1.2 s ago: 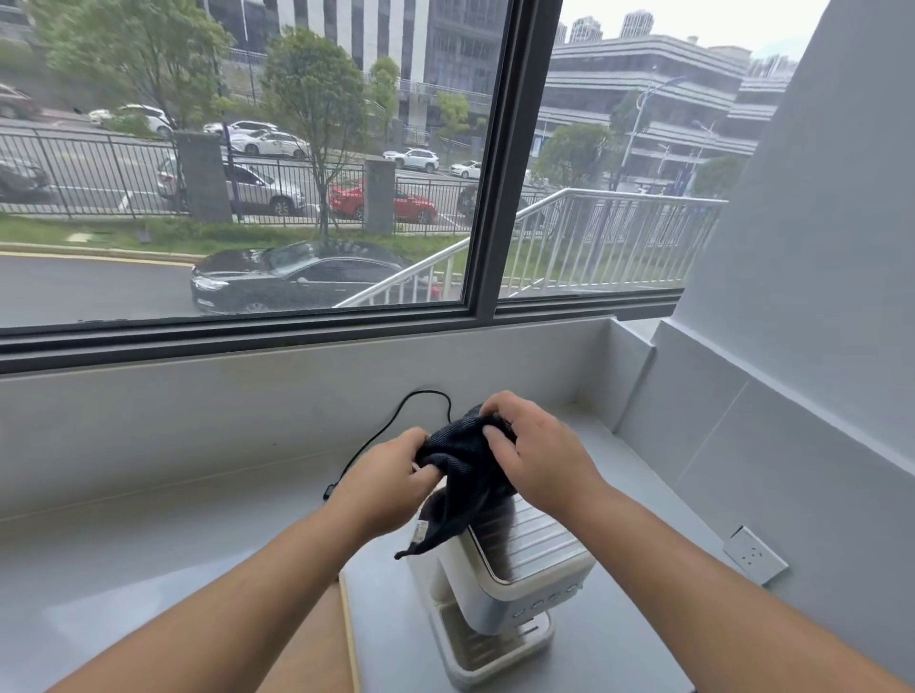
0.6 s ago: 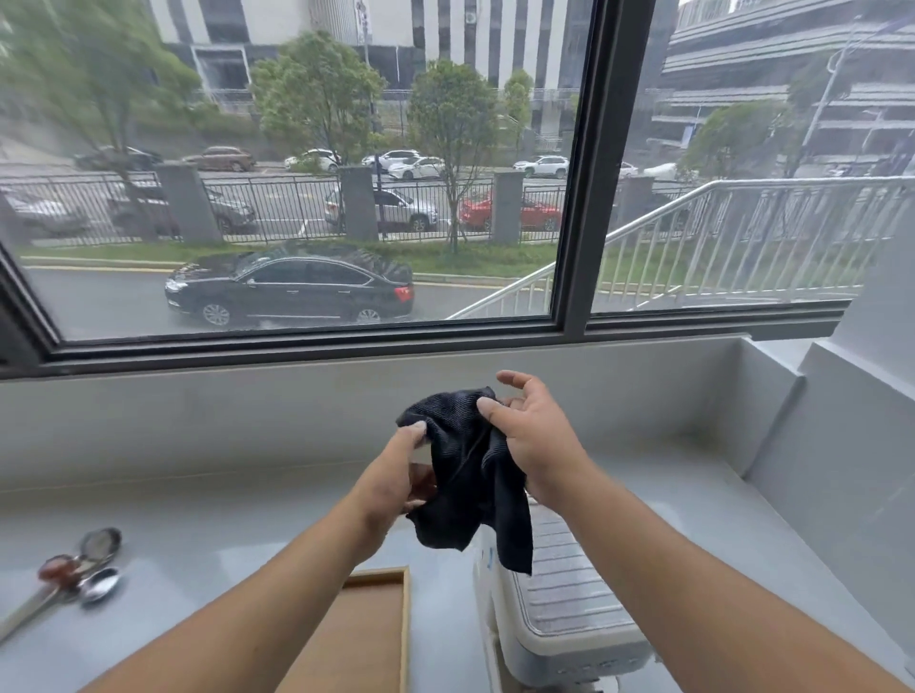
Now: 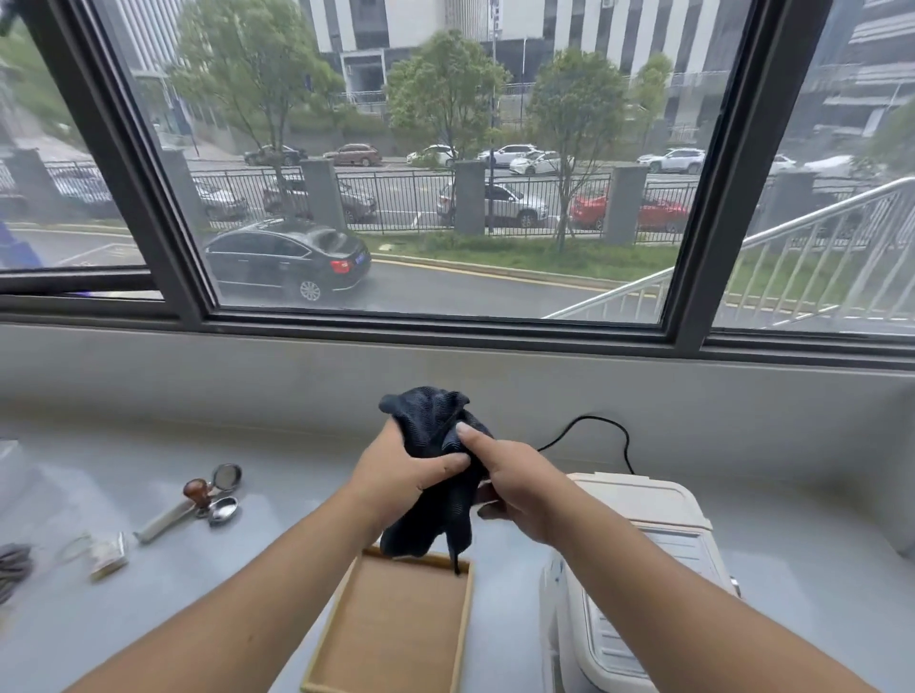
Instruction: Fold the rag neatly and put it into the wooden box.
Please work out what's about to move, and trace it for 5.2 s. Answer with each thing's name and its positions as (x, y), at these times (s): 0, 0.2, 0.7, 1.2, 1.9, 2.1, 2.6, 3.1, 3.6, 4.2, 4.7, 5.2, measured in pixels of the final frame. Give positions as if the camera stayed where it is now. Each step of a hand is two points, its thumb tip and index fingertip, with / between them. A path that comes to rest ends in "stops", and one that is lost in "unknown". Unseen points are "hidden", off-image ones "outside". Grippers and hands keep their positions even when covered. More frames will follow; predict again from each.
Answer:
dark blue rag: (433, 464) (411, 475) (382, 485) (379, 456) (384, 462) (398, 450) (359, 476) (371, 456) (387, 466) (393, 469) (379, 454) (384, 446)
left hand: (467, 460)/(442, 421) (436, 468)/(417, 428) (334, 430)/(331, 450) (309, 421)/(310, 401) (306, 434)/(313, 428) (314, 473)/(331, 453) (364, 457)/(379, 454) (350, 397)/(380, 408) (356, 434)/(376, 425) (360, 431)/(379, 422) (338, 428)/(348, 425) (348, 424)/(357, 397)
right hand: (455, 432)/(449, 465) (440, 434)/(428, 453) (435, 422)/(424, 439) (459, 441)/(471, 420) (459, 414)/(458, 423) (413, 384)/(411, 393) (417, 370)/(422, 381) (445, 415)/(380, 458) (407, 431)/(403, 423) (412, 445)/(400, 433) (439, 440)/(409, 430) (418, 420)/(428, 391)

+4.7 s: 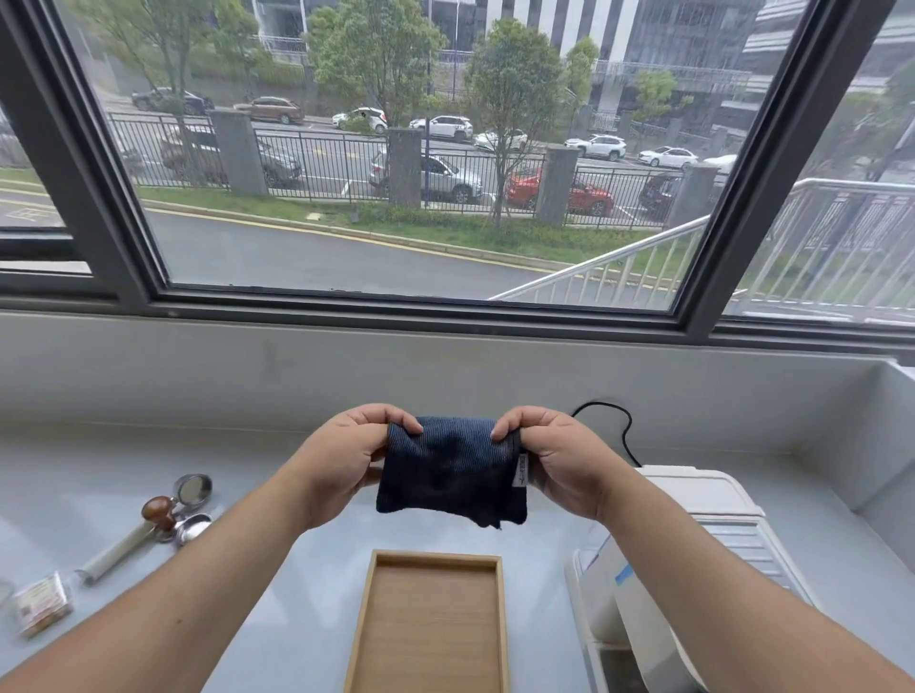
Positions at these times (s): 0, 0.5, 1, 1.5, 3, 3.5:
dark blue rag: (453, 469) (452, 458) (447, 446) (449, 487) (432, 643) (431, 646)
left hand: (393, 439)/(418, 438) (407, 434)/(416, 402) (413, 421)/(409, 397) (408, 467)/(411, 463) (401, 624)/(388, 634) (402, 626)/(385, 636)
right hand: (513, 447)/(495, 441) (492, 427)/(491, 391) (478, 438)/(465, 414) (481, 477)/(487, 480) (465, 627)/(488, 646) (464, 627)/(485, 643)

